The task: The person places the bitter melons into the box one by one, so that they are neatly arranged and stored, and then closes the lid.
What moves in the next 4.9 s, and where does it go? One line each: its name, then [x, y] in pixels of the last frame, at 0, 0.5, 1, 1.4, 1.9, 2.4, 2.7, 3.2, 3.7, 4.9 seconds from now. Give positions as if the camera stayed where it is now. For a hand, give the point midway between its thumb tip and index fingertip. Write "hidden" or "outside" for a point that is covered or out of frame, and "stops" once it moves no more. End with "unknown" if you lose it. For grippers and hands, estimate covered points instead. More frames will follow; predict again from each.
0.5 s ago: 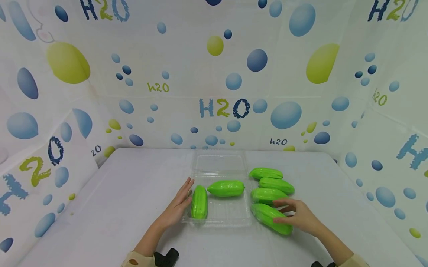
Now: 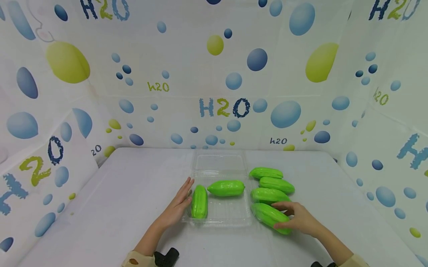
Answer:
green bitter melon: [272, 219] [273, 217] [280, 215] [289, 210] [286, 199] [276, 192] [267, 189] [255, 186] [242, 184] [227, 192]
right hand: [268, 215] [268, 215] [275, 211] [284, 207] [284, 195] [272, 190] [264, 188] [251, 184] [238, 183] [222, 191]

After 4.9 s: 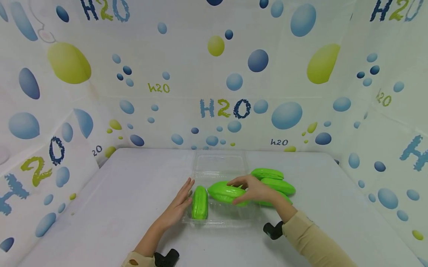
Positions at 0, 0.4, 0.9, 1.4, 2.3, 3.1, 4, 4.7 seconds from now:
right hand: [224, 194] [223, 198] [222, 201] [224, 201] [226, 193] [230, 179] [247, 177] [260, 180]

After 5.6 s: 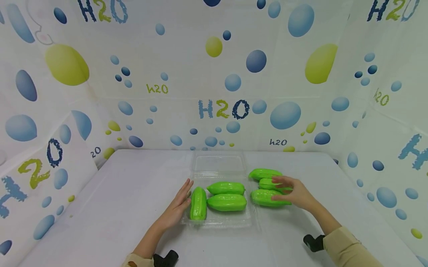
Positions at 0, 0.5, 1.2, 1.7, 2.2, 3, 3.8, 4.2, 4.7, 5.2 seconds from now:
green bitter melon: [270, 198] [270, 197] [270, 197] [273, 195] [277, 188] [275, 183] [263, 184] [256, 185] [243, 190] [234, 194]
right hand: [266, 188] [266, 194] [267, 198] [271, 196] [277, 190] [274, 183] [262, 186] [254, 186] [242, 191] [233, 195]

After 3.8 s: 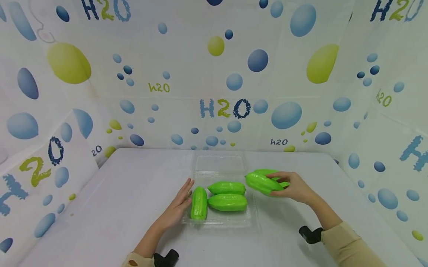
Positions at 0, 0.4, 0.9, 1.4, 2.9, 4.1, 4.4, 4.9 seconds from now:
green bitter melon: [265, 184] [258, 185] [245, 189] [236, 194] [228, 213] stops
right hand: [264, 186] [256, 186] [244, 190] [234, 194] [225, 213] [229, 196] [231, 190] [237, 184]

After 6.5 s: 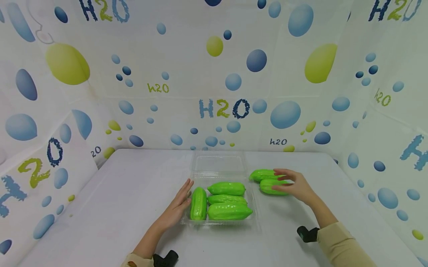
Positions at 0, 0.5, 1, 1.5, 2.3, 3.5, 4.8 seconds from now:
green bitter melon: [276, 187] [276, 187] [276, 187] [276, 187] [276, 187] [275, 179] [259, 179]
right hand: [269, 178] [273, 179] [275, 180] [277, 183] [275, 187] [275, 179] [258, 179]

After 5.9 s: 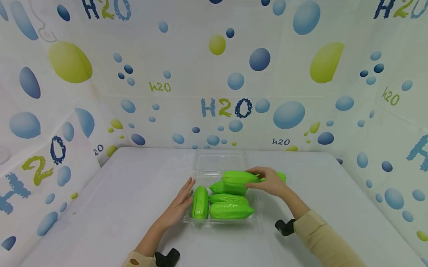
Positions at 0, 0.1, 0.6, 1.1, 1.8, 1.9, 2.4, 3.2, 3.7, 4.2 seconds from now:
green bitter melon: [241, 179] [239, 179] [231, 183] [228, 185] stops
right hand: [240, 179] [238, 179] [230, 182] [228, 185] [226, 186] [226, 186] [227, 182] [237, 173] [248, 170] [255, 168]

